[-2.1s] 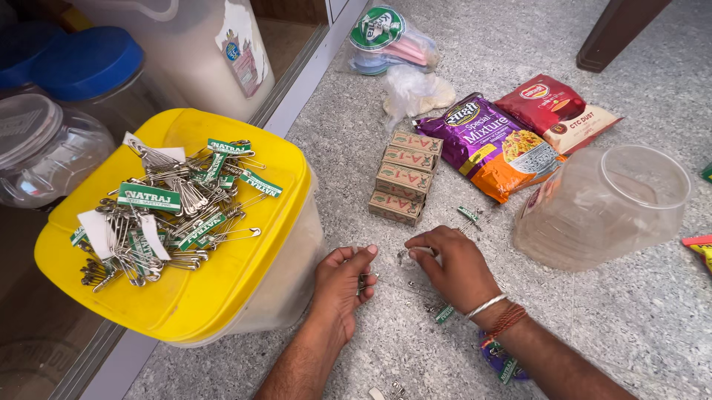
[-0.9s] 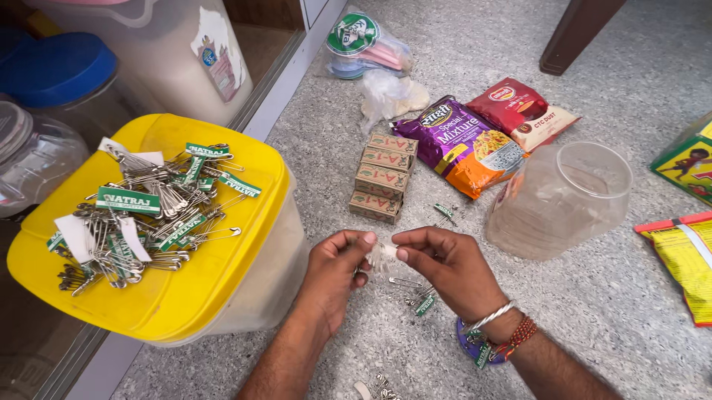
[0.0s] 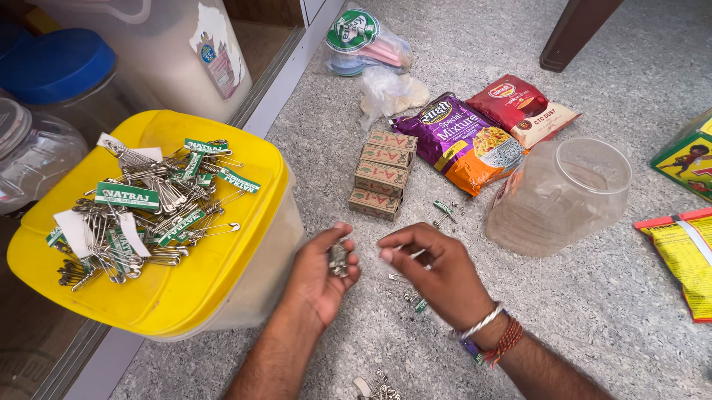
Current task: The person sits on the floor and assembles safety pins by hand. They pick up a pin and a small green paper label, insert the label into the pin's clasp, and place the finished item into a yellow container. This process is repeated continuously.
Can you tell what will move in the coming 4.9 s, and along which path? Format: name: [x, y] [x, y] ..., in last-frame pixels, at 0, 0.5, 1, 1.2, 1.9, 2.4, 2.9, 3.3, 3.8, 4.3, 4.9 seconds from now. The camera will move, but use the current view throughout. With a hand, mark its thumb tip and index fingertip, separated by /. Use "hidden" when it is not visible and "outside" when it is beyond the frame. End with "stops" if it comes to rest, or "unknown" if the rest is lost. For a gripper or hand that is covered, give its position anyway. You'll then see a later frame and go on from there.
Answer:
bunch of silver safety pins: [338, 260] [348, 284] [352, 284] [354, 290] [354, 308] [357, 306] [348, 281] [345, 275] [334, 270] [335, 268] hidden
safety pin bunch with green label: [382, 389] [382, 389] outside outside [382, 349] [389, 293] [367, 268] [358, 267] [347, 265] [348, 262] [147, 175]
safety pin bunch with white label: hidden hidden hidden hidden hidden hidden hidden hidden [403, 302] [393, 258] [296, 232]
left hand: [342, 222]/[348, 228] [369, 253]/[366, 257] [373, 253]/[371, 260] [375, 258]/[372, 265] [376, 281]/[376, 285] [391, 278]/[385, 285] [373, 254]/[371, 259] [362, 237]/[363, 246] [348, 231]/[351, 239] [344, 230]/[349, 233] [242, 160]/[256, 146]
right hand: [387, 257]/[382, 249] [410, 276]/[409, 272] outside/[382, 381] outside/[374, 391] [384, 324]/[379, 326] [396, 275]/[388, 272] [391, 272]/[380, 266] [391, 261]/[390, 269] [407, 307]/[410, 295] [406, 257]/[401, 256] [330, 245]/[328, 225]

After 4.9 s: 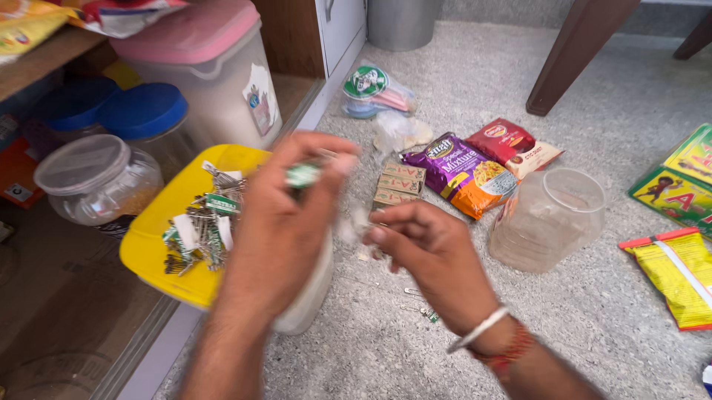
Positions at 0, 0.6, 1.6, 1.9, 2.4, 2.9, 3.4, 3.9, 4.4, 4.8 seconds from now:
safety pin bunch with green label: [305, 174] [213, 180] hidden hidden hidden hidden hidden hidden hidden hidden
large open safety pin: [414, 292] [414, 292] [414, 292] [415, 289] [413, 260] [413, 250] [414, 249] [414, 250] [384, 240] [387, 253]
left hand: [342, 171]/[345, 164] [220, 178]/[211, 150] [410, 275]/[407, 267] [397, 285]/[393, 280] [411, 257]/[414, 253] [416, 252]/[420, 254] [415, 250]/[421, 249] [416, 253]/[420, 255] [384, 241]/[390, 240] [393, 263]/[395, 258]
right hand: [381, 237]/[376, 225] [247, 194]/[239, 176] [435, 290]/[434, 285] [428, 293]/[430, 291] [424, 260]/[416, 267] [427, 255]/[418, 258] [427, 257]/[418, 257] [426, 259]/[417, 262] [418, 282]/[417, 279] [410, 306]/[412, 303]

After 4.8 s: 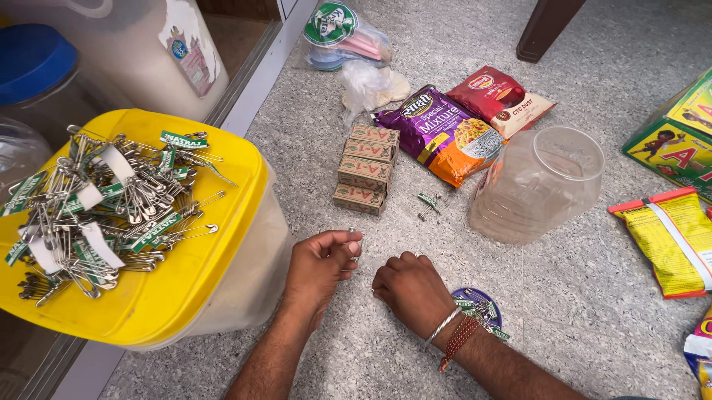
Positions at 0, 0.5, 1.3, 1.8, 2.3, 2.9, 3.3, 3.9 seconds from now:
large open safety pin: [350, 236] [358, 237] [365, 226] [365, 226] [352, 225] [359, 233] stops
small safety pin: hidden [394, 239] [381, 215] [380, 218] hidden hidden hidden hidden
small safety pin: hidden hidden hidden hidden hidden hidden [381, 245] [373, 224]
left hand: [356, 248]/[360, 240] [363, 244]/[368, 238] [371, 233]/[373, 226] [369, 235]/[372, 228] [357, 230]/[359, 221] [362, 240]/[363, 233] stops
right hand: [378, 295]/[381, 291] [402, 235]/[391, 228] [404, 209]/[390, 213] [399, 217]/[387, 218] [368, 289]/[348, 271] [374, 273]/[373, 269] [382, 248]/[383, 243] [390, 224]/[377, 223]

